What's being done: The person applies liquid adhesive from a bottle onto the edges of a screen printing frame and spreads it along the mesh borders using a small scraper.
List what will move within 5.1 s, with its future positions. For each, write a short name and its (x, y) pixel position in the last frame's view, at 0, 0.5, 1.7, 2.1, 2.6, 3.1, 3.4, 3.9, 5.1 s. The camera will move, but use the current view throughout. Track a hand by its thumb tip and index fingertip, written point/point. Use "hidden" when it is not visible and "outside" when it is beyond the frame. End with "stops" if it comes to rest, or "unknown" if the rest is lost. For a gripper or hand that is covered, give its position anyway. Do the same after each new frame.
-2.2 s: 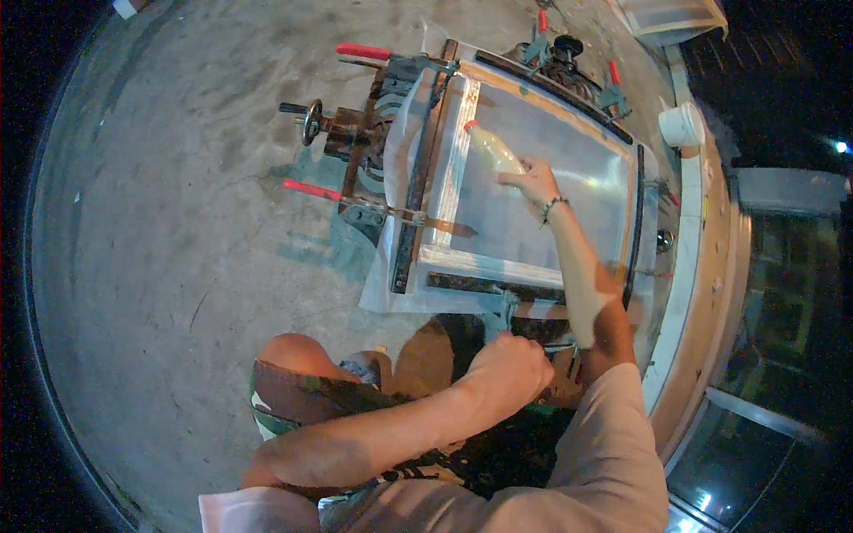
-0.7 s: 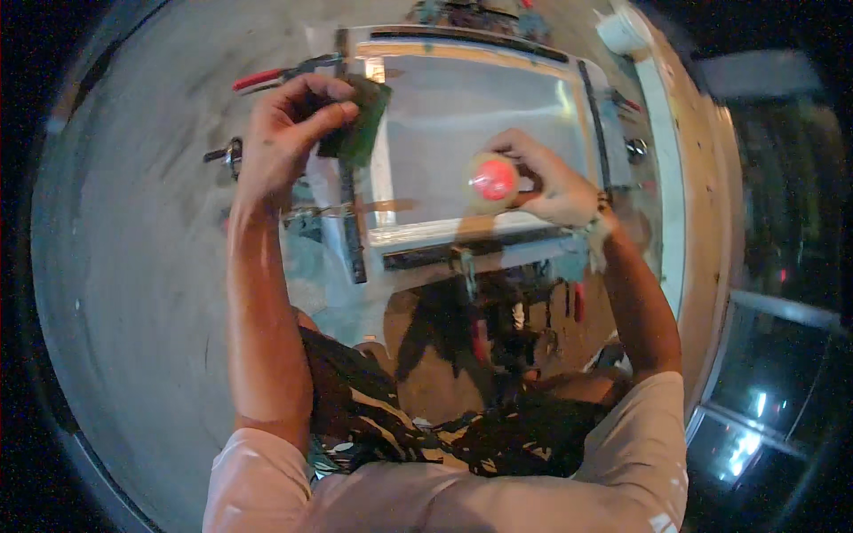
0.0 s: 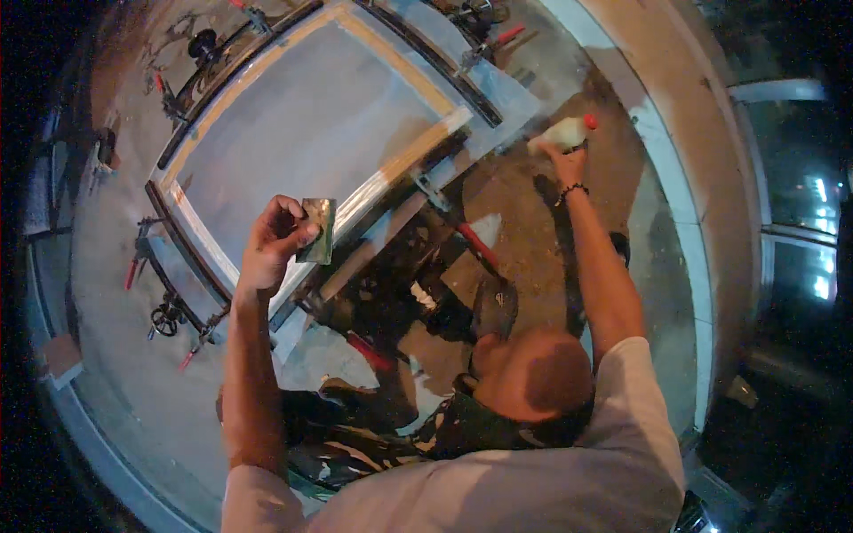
adhesive bottle with red cap: (565, 133) (541, 153) (550, 149) stops
small dark green scraper: (316, 231) (403, 130) (413, 142) (433, 126) (450, 110) (449, 107) (444, 103) (451, 111) (437, 111)
left hand: (316, 228)/(301, 214) (409, 119)/(401, 117) (411, 136)/(404, 128) (437, 125)/(433, 116) (456, 109)/(450, 97) (445, 103)/(444, 94) (444, 99)/(443, 89) (444, 105)/(438, 97) (434, 109)/(433, 105)
right hand: (535, 140)/(547, 149) (525, 164)/(543, 164) (442, 229)/(446, 214) (430, 214)/(437, 189) (419, 224)/(427, 192) (423, 223)/(429, 190) (419, 224)/(426, 191) (421, 219)/(427, 192) (425, 214)/(430, 194)

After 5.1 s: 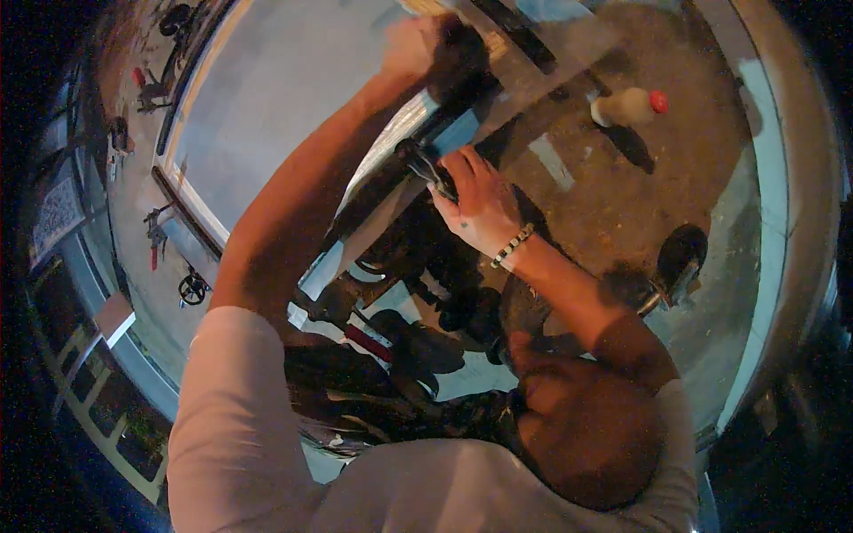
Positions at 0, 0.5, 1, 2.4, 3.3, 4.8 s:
small dark green scraper: (460, 40) (424, 97) (386, 103) (484, 36) (435, 91) (395, 128)
left hand: (455, 39)/(454, 32) (408, 103)/(407, 81) (388, 120)/(385, 103) (474, 19)/(466, 21) (420, 82)/(418, 66) (384, 127)/(381, 111)

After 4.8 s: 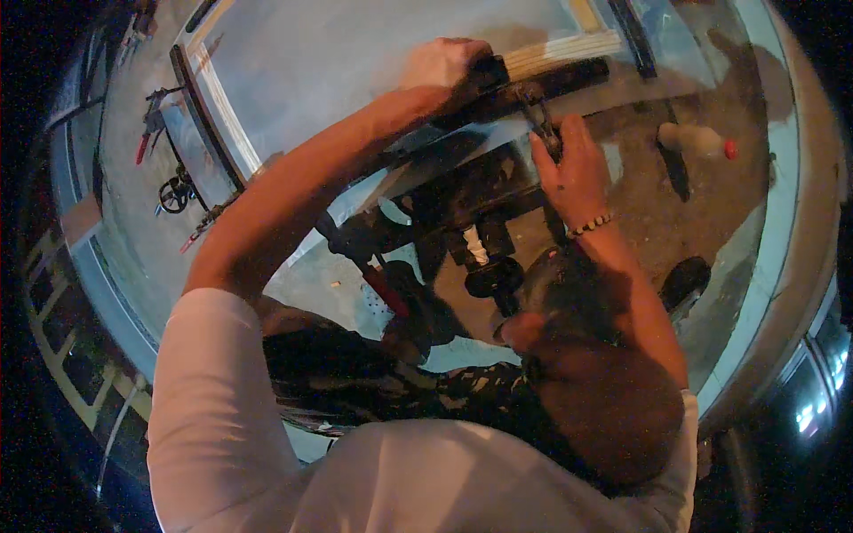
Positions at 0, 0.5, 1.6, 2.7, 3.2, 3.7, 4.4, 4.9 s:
small dark green scraper: (490, 72) (516, 57) (461, 75) (345, 122) (300, 150) (277, 180) (307, 156) (353, 138)
left hand: (480, 66)/(481, 50) (503, 49)/(504, 35) (449, 87)/(460, 68) (336, 141)/(343, 118) (305, 161)/(302, 148) (276, 190)/(270, 174) (304, 162)/(304, 148) (336, 131)/(346, 114)
right hand: (537, 137)/(552, 127) (532, 136)/(549, 127) (539, 132)/(563, 124) (547, 124)/(573, 109) (555, 122)/(582, 103) (561, 116)/(585, 94) (561, 118)/(585, 103) (556, 122)/(586, 103)

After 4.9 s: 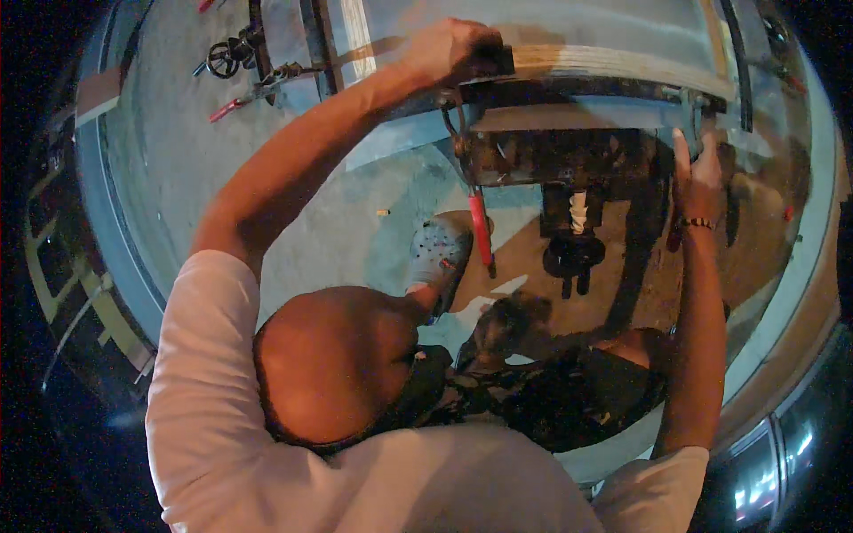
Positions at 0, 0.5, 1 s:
small dark green scraper: (496, 59) (548, 47) (468, 47)
left hand: (486, 43)/(495, 35) (541, 37)/(542, 32) (461, 55)/(467, 41)

